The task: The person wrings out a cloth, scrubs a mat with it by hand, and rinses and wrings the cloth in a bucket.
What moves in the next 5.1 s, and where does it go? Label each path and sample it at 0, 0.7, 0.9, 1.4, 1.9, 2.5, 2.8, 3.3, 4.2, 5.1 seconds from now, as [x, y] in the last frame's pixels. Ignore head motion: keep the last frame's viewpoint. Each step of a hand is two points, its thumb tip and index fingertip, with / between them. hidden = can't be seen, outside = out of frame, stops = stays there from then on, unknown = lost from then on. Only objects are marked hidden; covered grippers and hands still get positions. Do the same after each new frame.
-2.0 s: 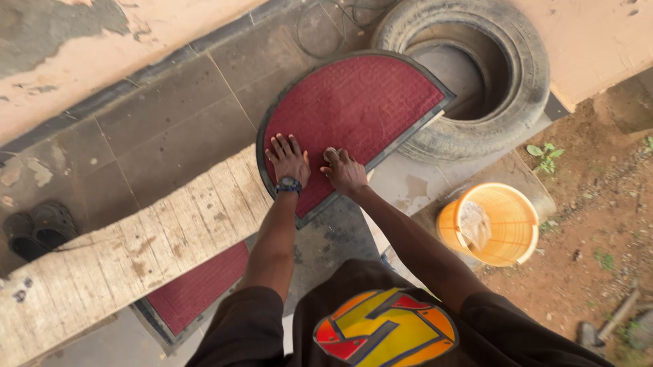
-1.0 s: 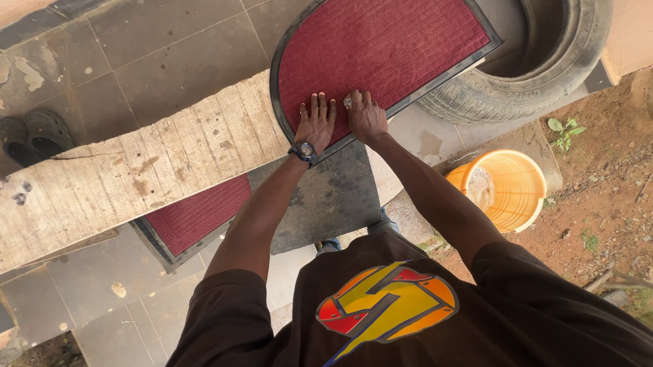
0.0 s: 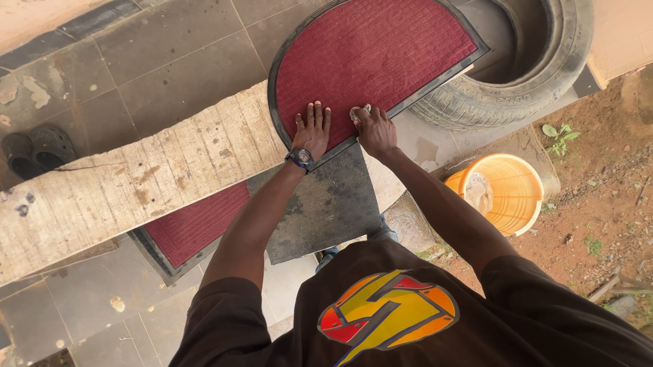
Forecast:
small grey-white cloth: [360, 113] [354, 74] [358, 100] [352, 100] [349, 56] [372, 125] [347, 41] [370, 132] [362, 89] [363, 105]
right hand: [356, 122]/[358, 112] [353, 75]/[355, 62] [354, 108]/[356, 97] [351, 99]/[351, 91] [350, 59]/[355, 47] [366, 120]/[362, 105] [367, 59]/[346, 32] [367, 129]/[365, 132] [378, 111]/[359, 90] [364, 112]/[378, 81]

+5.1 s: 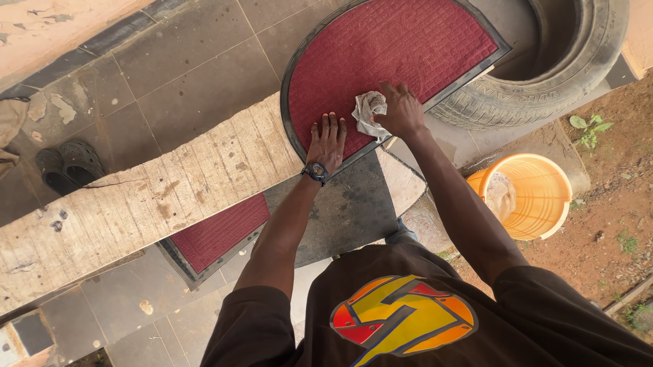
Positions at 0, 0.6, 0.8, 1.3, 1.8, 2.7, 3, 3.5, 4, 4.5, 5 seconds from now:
small grey-white cloth: [369, 113] [353, 87] [353, 69] [373, 123] [364, 105] [377, 121] [371, 104] [351, 62] [363, 125] [361, 52] [362, 68]
left hand: [338, 143]/[341, 118] [337, 145]/[341, 118] [337, 147]/[340, 119] [336, 145]/[340, 118] [336, 144]/[340, 118] [338, 133]/[332, 111] stops
right hand: [370, 120]/[384, 88] [354, 89]/[349, 79] [361, 71]/[351, 61] [375, 134]/[368, 124] [374, 111]/[366, 103] [380, 130]/[376, 122] [375, 111]/[371, 104] [356, 72]/[351, 60] [364, 132]/[361, 125] [364, 48]/[359, 39] [375, 78]/[362, 62]

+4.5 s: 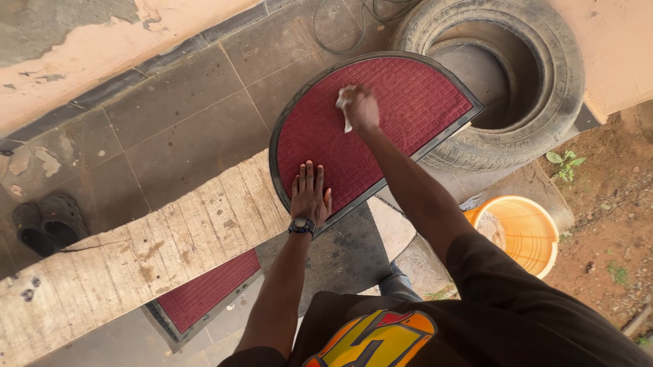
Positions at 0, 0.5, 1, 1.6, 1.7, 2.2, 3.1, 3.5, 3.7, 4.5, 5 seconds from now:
small grey-white cloth: [345, 105] [347, 121] [391, 167] [364, 125] [369, 155] [372, 158] [347, 113] [364, 164] [357, 151] [341, 134] [360, 172]
left hand: [329, 188]/[319, 165] [329, 188]/[319, 164] [331, 186]/[321, 162] [332, 188]/[322, 164] [331, 188]/[321, 164] [332, 185]/[321, 161] [332, 189]/[322, 164] [333, 190]/[323, 164] [334, 188]/[323, 164] [328, 187]/[319, 163] [356, 217]/[336, 180]
right hand: [348, 102]/[343, 93] [360, 129]/[346, 115] [380, 171]/[384, 151] [373, 145]/[356, 128] [377, 166]/[362, 160] [369, 169]/[379, 148] [360, 119]/[352, 111] [382, 168]/[368, 163] [372, 147]/[358, 142] [357, 138]/[341, 131] [353, 191]/[353, 174]

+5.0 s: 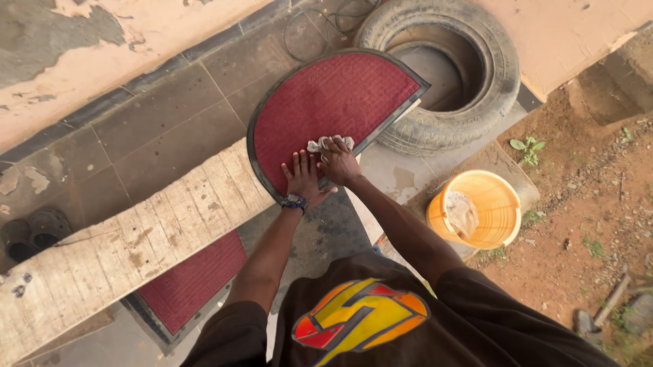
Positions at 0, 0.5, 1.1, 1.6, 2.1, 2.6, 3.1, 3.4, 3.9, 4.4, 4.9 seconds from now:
small grey-white cloth: [326, 146] [322, 154] [334, 136] [331, 135] [304, 94] [332, 139] [320, 128] [311, 114] [327, 144] [310, 115] [313, 127]
left hand: [329, 189]/[307, 157] [304, 187]/[314, 165] [309, 177]/[286, 147] [309, 175]/[293, 136] [307, 177]/[293, 137] [306, 175]/[291, 136] [302, 179]/[293, 141] [298, 168]/[301, 146] [298, 161]/[298, 154] [300, 171]/[302, 151] [299, 176]/[300, 143]
right hand: [322, 163]/[321, 148] [337, 160]/[325, 158] [334, 155]/[330, 141] [334, 145]/[335, 134] [314, 101]/[309, 92] [336, 146]/[332, 137] [324, 132]/[322, 128] [313, 114]/[315, 106] [331, 149]/[330, 141] [313, 115]/[313, 109] [322, 134]/[318, 126]

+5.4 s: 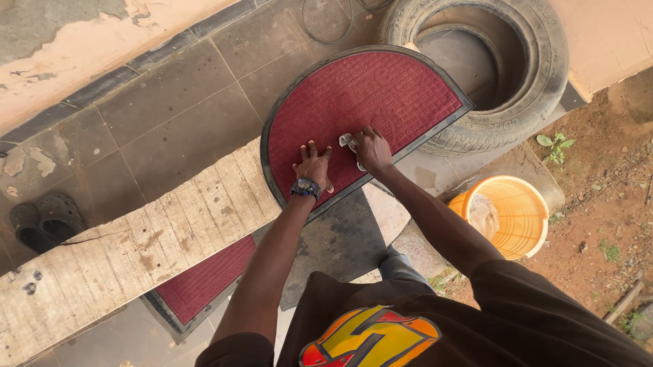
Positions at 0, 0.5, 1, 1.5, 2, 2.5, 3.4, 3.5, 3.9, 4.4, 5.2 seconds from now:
small grey-white cloth: [349, 143] [330, 103] [353, 162] [320, 133] [319, 147] [320, 163] [332, 165] [339, 174] [336, 149] [317, 92] [353, 156]
left hand: [331, 193]/[330, 147] [328, 196]/[328, 150] [331, 191]/[319, 134] [333, 191]/[317, 132] [334, 191]/[297, 139] [337, 189]/[292, 141] [336, 190]/[305, 141] stops
right hand: [357, 145]/[353, 138] [340, 102]/[334, 96] [362, 169]/[356, 160] [322, 131]/[320, 125] [322, 164]/[311, 158] [322, 175]/[309, 161] [344, 165]/[329, 160] [355, 173]/[339, 169] [351, 151]/[341, 139] [328, 97]/[327, 85] [359, 120]/[366, 126]

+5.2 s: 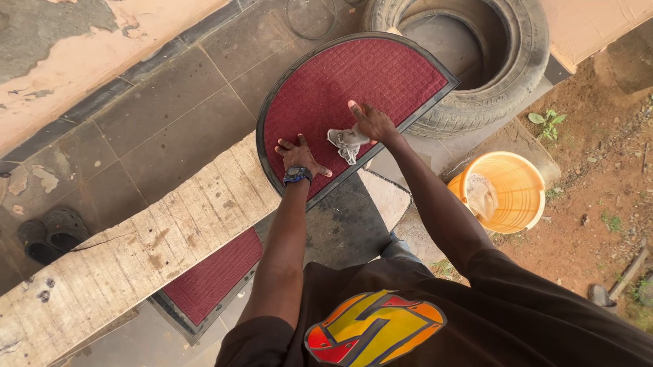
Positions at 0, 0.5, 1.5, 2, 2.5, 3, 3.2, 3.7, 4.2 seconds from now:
small grey-white cloth: [347, 142] [342, 137] [334, 160] [303, 123] [325, 136] [353, 140] [335, 121] [317, 99] [342, 146]
right hand: [349, 104]/[357, 112] [345, 154]/[343, 134] [335, 163]/[329, 160] [307, 128]/[300, 122] [333, 147]/[323, 141] [358, 146]/[349, 142] [343, 121]/[332, 118] [326, 99]/[321, 97] [346, 152]/[341, 148]

